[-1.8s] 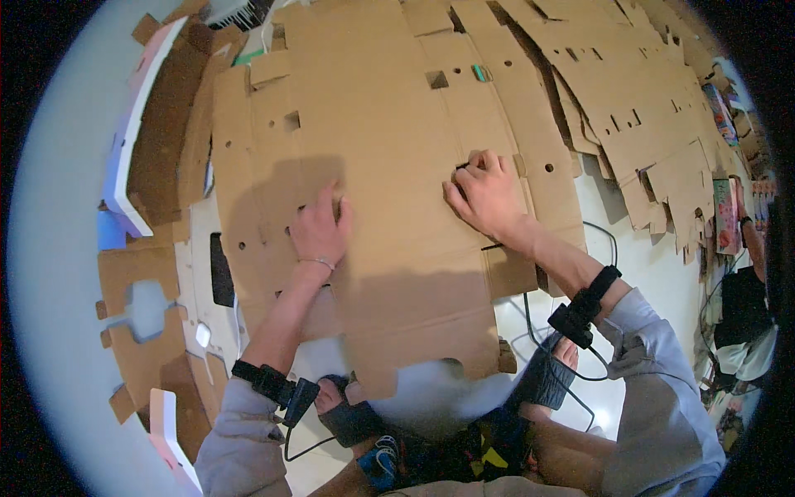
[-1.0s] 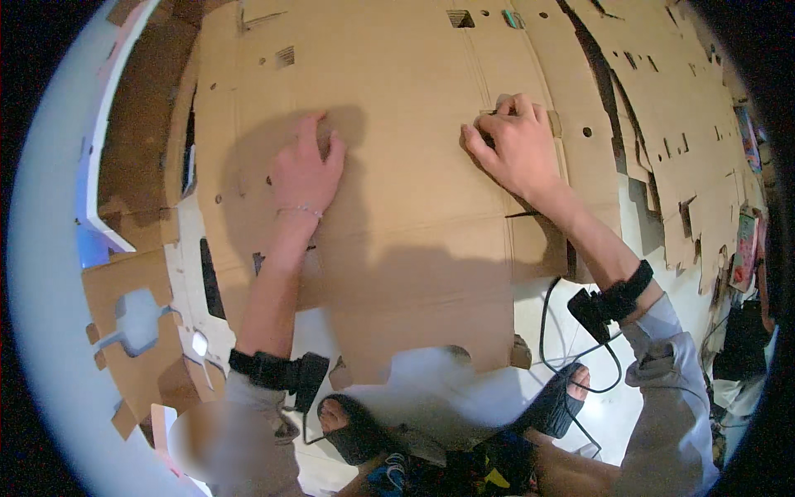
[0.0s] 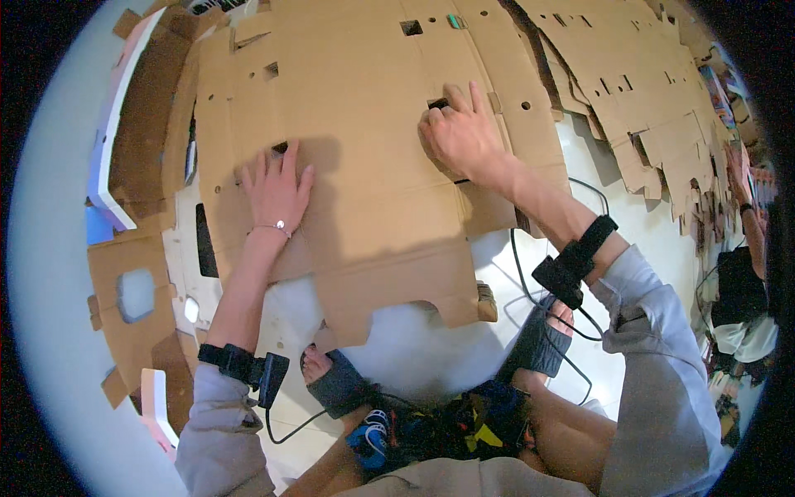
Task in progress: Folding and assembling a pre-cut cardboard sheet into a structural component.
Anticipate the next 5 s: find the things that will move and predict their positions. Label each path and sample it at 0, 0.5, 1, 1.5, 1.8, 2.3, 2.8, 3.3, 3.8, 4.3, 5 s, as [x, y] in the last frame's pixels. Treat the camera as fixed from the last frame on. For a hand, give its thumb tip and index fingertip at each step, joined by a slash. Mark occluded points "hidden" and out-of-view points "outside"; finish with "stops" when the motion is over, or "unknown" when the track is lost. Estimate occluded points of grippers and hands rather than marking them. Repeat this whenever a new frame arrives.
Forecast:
large pre-cut brown cardboard sheets: [352, 84] [345, 81] [353, 61] [352, 66] [357, 77] [350, 80] [351, 54] [358, 81] [355, 66] [365, 84] [357, 68]
left hand: [307, 169]/[291, 138] [314, 140]/[293, 111] [317, 101]/[295, 77] [320, 122]/[296, 99] [314, 157]/[291, 135] [311, 144]/[287, 153] [312, 109]/[290, 125] [323, 150]/[298, 158] [320, 121]/[296, 133] [329, 156]/[303, 162] [322, 121]/[297, 132]
right hand: [429, 129]/[437, 125] [411, 107]/[432, 106] [410, 65]/[429, 71] [421, 99]/[431, 94] [430, 117]/[445, 112] [426, 113]/[441, 104] [419, 89]/[433, 81] [433, 121]/[450, 113] [428, 86]/[443, 84] [443, 124]/[459, 119] [429, 96]/[449, 91]

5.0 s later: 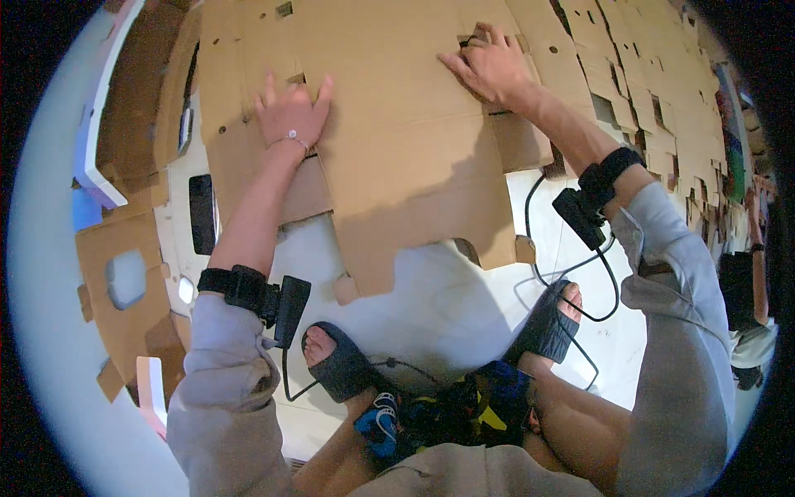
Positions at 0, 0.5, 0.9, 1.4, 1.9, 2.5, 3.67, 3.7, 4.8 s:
large pre-cut brown cardboard sheets: [370, 27] [371, 42] [372, 35] [371, 45] [370, 43] [371, 51] [370, 46] stops
left hand: [329, 83]/[300, 94] [327, 107]/[297, 112] [323, 74]/[296, 84] [324, 90]/[295, 96] [319, 72]/[290, 81] [320, 93]/[292, 98] [326, 95]/[297, 102] [325, 95]/[296, 102] [319, 84]/[291, 94]
right hand: [448, 62]/[469, 58] [451, 79]/[469, 77] [444, 41]/[464, 50] [446, 60]/[467, 69] [440, 44]/[460, 52] [447, 65]/[468, 74] [450, 68]/[469, 68] [450, 69]/[468, 68] [452, 60]/[465, 61]

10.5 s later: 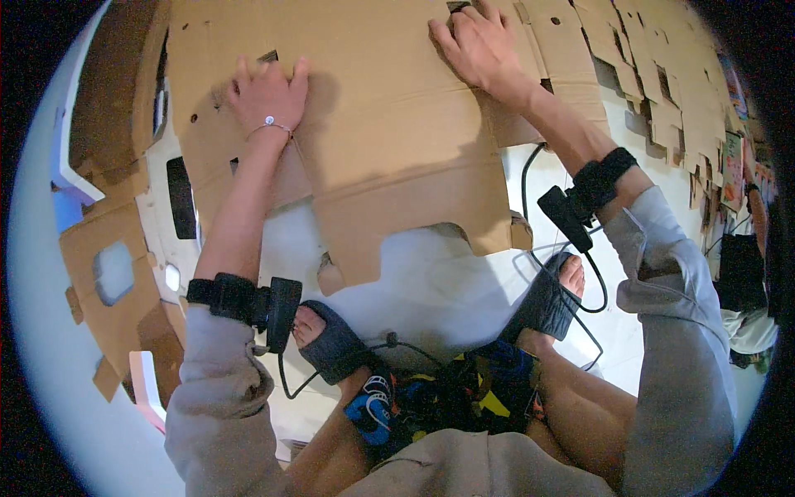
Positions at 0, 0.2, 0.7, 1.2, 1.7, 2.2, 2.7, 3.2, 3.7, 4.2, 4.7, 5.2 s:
large pre-cut brown cardboard sheets: [354, 15] [351, 24] [345, 16] [349, 5] [350, 9] [346, 8] outside [356, 3] outside outside [361, 5] [356, 14]
left hand: [305, 63]/[271, 69] [303, 62]/[270, 68] [298, 47]/[266, 62] [297, 60]/[270, 68] [297, 59]/[263, 69] [292, 33]/[261, 44] [302, 52]/[274, 56] [312, 70]/[281, 83] [302, 28]/[271, 42] [312, 56]/[281, 63] [319, 72]/[286, 80] [305, 46]/[272, 63]
right hand: [439, 25]/[459, 26] [440, 24]/[462, 23] [433, 9]/[454, 11] [435, 32]/[447, 23] [433, 20]/[451, 19] outside [423, 26]/[456, 19] [430, 41]/[464, 33] outside/[453, 6] [442, 32]/[462, 22] [448, 45]/[466, 32] [440, 12]/[464, 18]

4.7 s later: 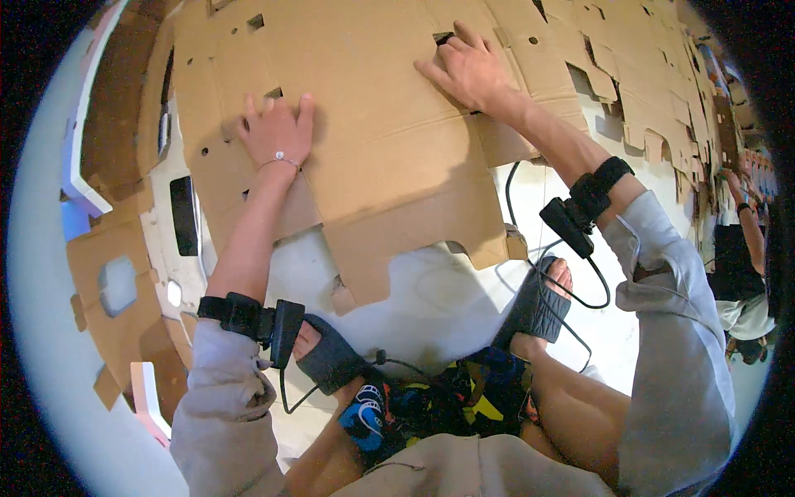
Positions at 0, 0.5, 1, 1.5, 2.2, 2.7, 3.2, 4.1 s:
left hand: [308, 100]/[278, 108] [294, 76]/[265, 92] [299, 77]/[269, 87] [296, 83]/[272, 104] [279, 71]/[256, 63] [286, 90]/[260, 81] [295, 108]/[266, 96] [292, 77]/[266, 70]
right hand: [425, 68]/[442, 54] [414, 37]/[438, 41] [424, 44]/[444, 41] [427, 60]/[441, 53] [416, 20]/[432, 18] [415, 35]/[429, 30] [423, 62]/[434, 43] [422, 35]/[438, 25]

